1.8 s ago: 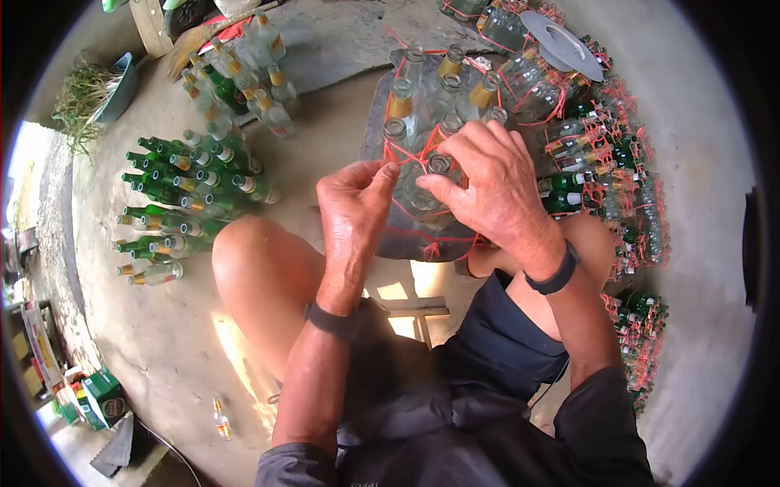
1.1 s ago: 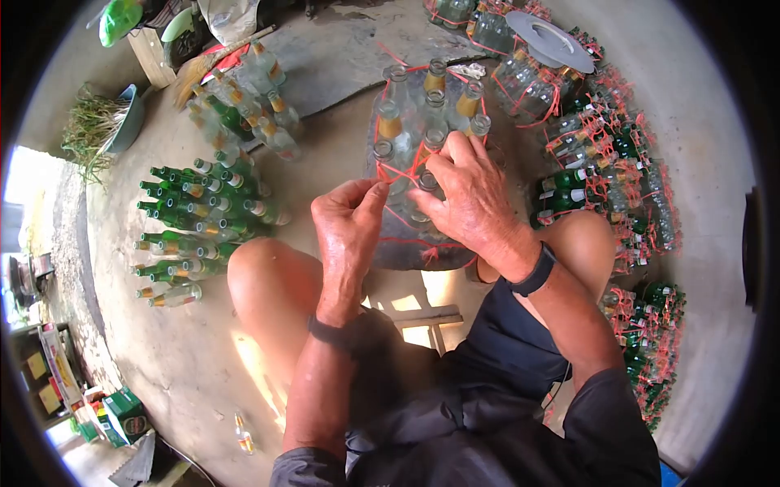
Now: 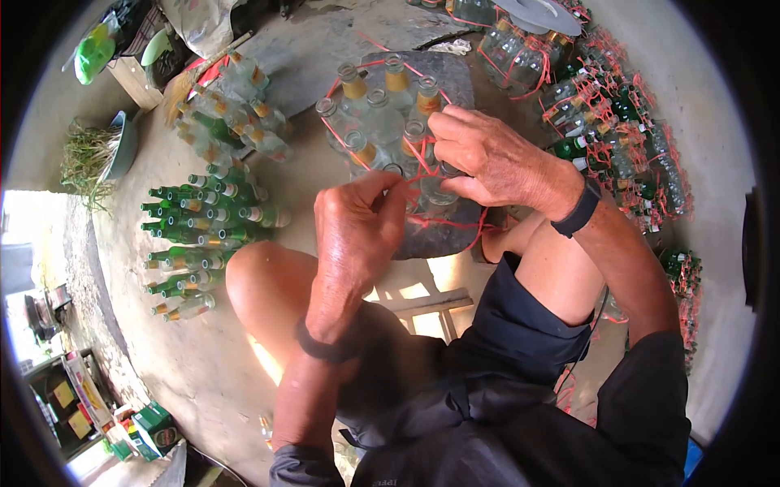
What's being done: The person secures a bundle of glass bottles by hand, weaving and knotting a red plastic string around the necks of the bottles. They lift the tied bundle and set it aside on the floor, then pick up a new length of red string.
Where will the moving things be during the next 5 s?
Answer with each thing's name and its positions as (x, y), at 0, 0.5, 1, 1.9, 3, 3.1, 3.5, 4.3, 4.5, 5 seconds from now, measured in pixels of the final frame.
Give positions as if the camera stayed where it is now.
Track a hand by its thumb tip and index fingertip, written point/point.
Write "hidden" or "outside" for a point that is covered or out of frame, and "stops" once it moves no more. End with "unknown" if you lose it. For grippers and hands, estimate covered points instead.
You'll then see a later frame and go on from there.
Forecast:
bundle of clear glass bottles: (388, 134) (390, 133) (390, 138) (394, 144) (376, 148) (378, 146) stops
red plastic string: (420, 175) (416, 170) (417, 173) (437, 171) (387, 185) (389, 182) (391, 180) (393, 178) stops
left hand: (401, 189)/(402, 184) (389, 155)/(390, 149) (379, 163)/(378, 158) (401, 182)/(398, 185) (379, 185)/(385, 191) (381, 185)/(390, 187) (390, 176)/(397, 187) (394, 174)/(402, 187) (395, 173)/(402, 184) (392, 173)/(400, 190)
right hand: (453, 182)/(456, 160) (451, 185)/(456, 162) (450, 187)/(456, 161) (472, 180)/(464, 153) (407, 163)/(394, 161) (408, 165)/(396, 166) (408, 171)/(395, 175) (405, 175)/(402, 172) (404, 171)/(404, 170) (417, 158)/(429, 147)

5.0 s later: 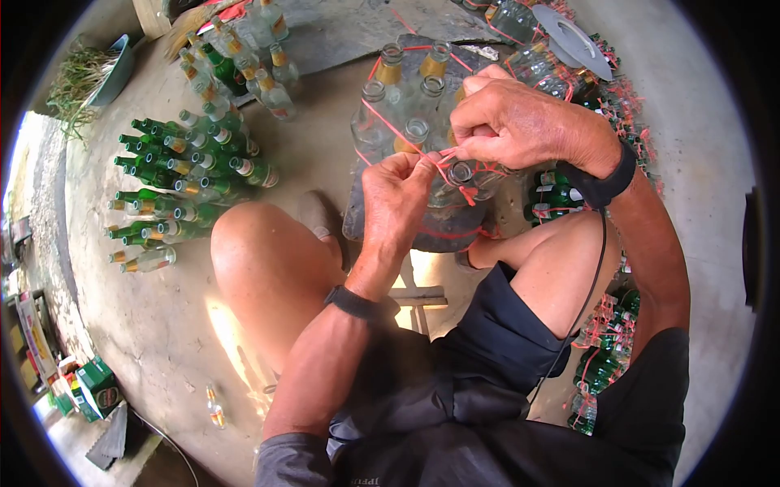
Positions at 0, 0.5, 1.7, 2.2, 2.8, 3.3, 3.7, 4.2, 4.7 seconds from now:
red plastic string: (441, 161) (451, 151) (445, 153) (437, 159) (431, 161) (432, 162) (451, 166) (466, 170) (469, 164)
left hand: (432, 156)/(435, 177) (435, 156)/(443, 175) (431, 159)/(434, 171) (417, 167)/(417, 175) (398, 172)/(401, 179) (398, 176)/(401, 183) (421, 196)/(421, 206) (447, 197)/(446, 199) (440, 135)/(438, 137)
right hand: (471, 150)/(486, 142) (487, 123)/(498, 117) (475, 105)/(477, 104) (483, 113)/(476, 109) (445, 194)/(464, 167) (444, 187)/(462, 163) (473, 186)/(487, 160) (497, 188)/(508, 165) (493, 189)/(501, 165)

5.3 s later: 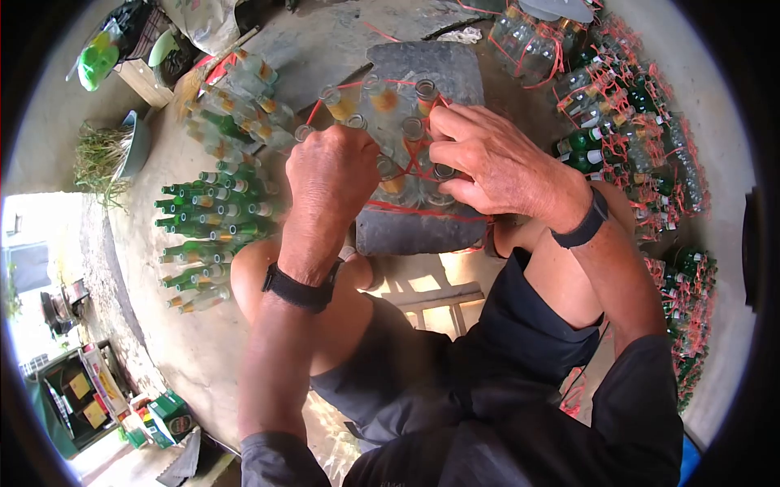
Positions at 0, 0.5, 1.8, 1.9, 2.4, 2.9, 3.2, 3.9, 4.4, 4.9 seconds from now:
bundle of clear glass bottles: (380, 141) (379, 142) (376, 149) (376, 149) (370, 154) (369, 152) (372, 152) (365, 153) stops
red plastic string: (412, 170) (411, 172) (420, 167) (420, 167) (392, 182) (376, 187) (375, 185) (374, 180) (378, 174) (380, 177)
left hand: (368, 148)/(365, 152) (358, 178)/(357, 185) (377, 200)/(381, 202) (377, 200)/(382, 207) (375, 193)/(385, 196) (373, 188)/(391, 208) (374, 183)/(392, 214) (378, 188)/(394, 219) (383, 186)/(400, 212) (381, 183)/(401, 209)
right hand: (453, 180)/(459, 164) (450, 182)/(451, 162) (462, 170)/(455, 147) (460, 169)/(454, 146) (450, 161)/(428, 141) (386, 172)/(378, 179) (389, 175)/(388, 179) (388, 162)/(384, 155) (389, 141)/(383, 135) (365, 162)/(379, 147)

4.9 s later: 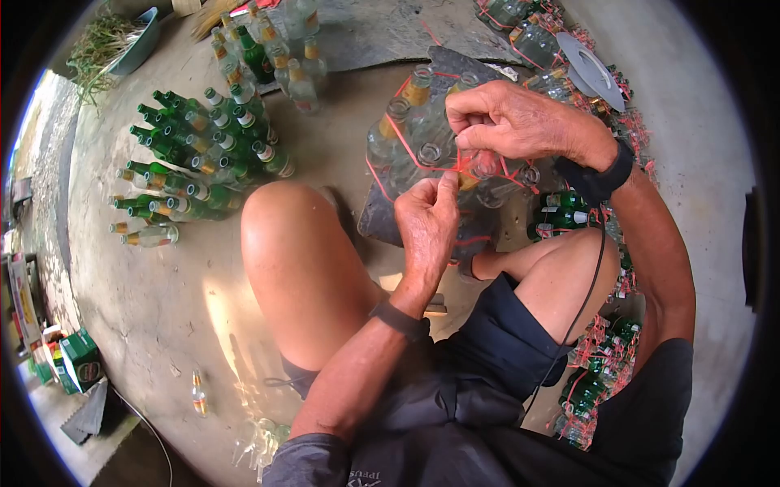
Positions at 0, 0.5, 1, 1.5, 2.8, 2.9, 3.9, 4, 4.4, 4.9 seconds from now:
red plastic string: (459, 164) (462, 162) (457, 160) (456, 160) (447, 165) (445, 166) (436, 167) (433, 166) (440, 163) (444, 163)
left hand: (448, 171)/(454, 202) (456, 174)/(464, 192) (455, 172)/(466, 187) (452, 172)/(464, 185) (444, 180)/(454, 198) (438, 180)/(450, 192) (421, 185)/(431, 190) (417, 184)/(427, 190) (428, 188)/(436, 198) (436, 176)/(441, 187)
right hand: (467, 145)/(481, 138) (479, 123)/(493, 106) (465, 106)/(463, 97) (455, 102)/(451, 94) (454, 103)/(444, 107) (455, 103)/(444, 110) (430, 239)/(442, 192) (426, 247)/(437, 199) (423, 268)/(420, 270) (433, 276)/(433, 270)

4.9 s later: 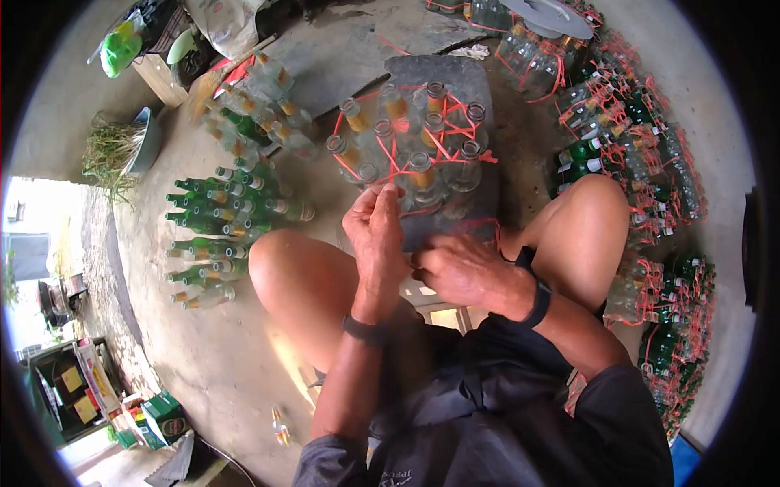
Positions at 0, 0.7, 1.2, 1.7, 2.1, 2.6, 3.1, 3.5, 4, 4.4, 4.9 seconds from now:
bundle of clear glass bottles: (405, 144) (402, 144) (403, 143) (403, 142) (404, 139) (404, 142) (405, 144) (430, 148) (437, 147) (435, 150) (431, 150)
red plastic string: (395, 170) (392, 175) (390, 175) (391, 167) (387, 168) (386, 171) (388, 173) (440, 176) (448, 170) (448, 175) (428, 196)
left hand: (390, 185)/(400, 192) (389, 190)/(399, 199) (387, 200)/(392, 207) (373, 179)/(372, 188) (366, 156)/(365, 154) (361, 158)/(359, 159) (355, 170)/(355, 169) (414, 191)/(413, 201) (424, 193)/(424, 198) (413, 206)/(412, 202) (411, 203)/(413, 202)
right hand: (422, 271)/(420, 265) (407, 177)/(416, 159) (405, 170)/(406, 148) (405, 169)/(404, 152) (412, 168)/(406, 156) (414, 174)/(409, 160) (412, 173)/(411, 159) (461, 166)/(457, 152) (472, 164)/(466, 147) stops

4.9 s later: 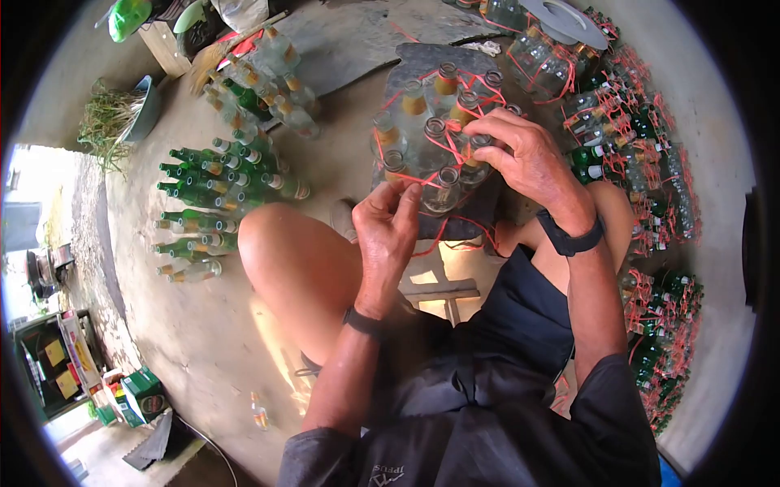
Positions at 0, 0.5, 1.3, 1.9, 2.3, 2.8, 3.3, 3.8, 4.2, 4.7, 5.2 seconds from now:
bundle of clear glass bottles: (441, 134) (433, 138) stops
red plastic string: (433, 180) (427, 179) (416, 174) (427, 171) (429, 171) (430, 170) (429, 168) (430, 170) (426, 172) (419, 175) (413, 174)
left hand: (416, 186)/(416, 185) (415, 180)/(414, 182) (411, 171)/(414, 194) (413, 174)/(419, 196) (419, 177)/(424, 193) (427, 175)/(432, 188) (425, 176)/(431, 190) (422, 179)/(429, 194) (412, 186)/(422, 202) (405, 192)/(414, 207) (397, 195)/(404, 213)
right hand: (478, 154)/(472, 134) (447, 165)/(431, 162) (434, 170)/(435, 167) (458, 141)/(453, 132) (440, 152)/(453, 143) (444, 124)/(444, 112) (439, 113)/(436, 106) (434, 117)/(431, 118) (434, 115)/(431, 122) (431, 173)/(436, 141) (422, 180)/(435, 175)

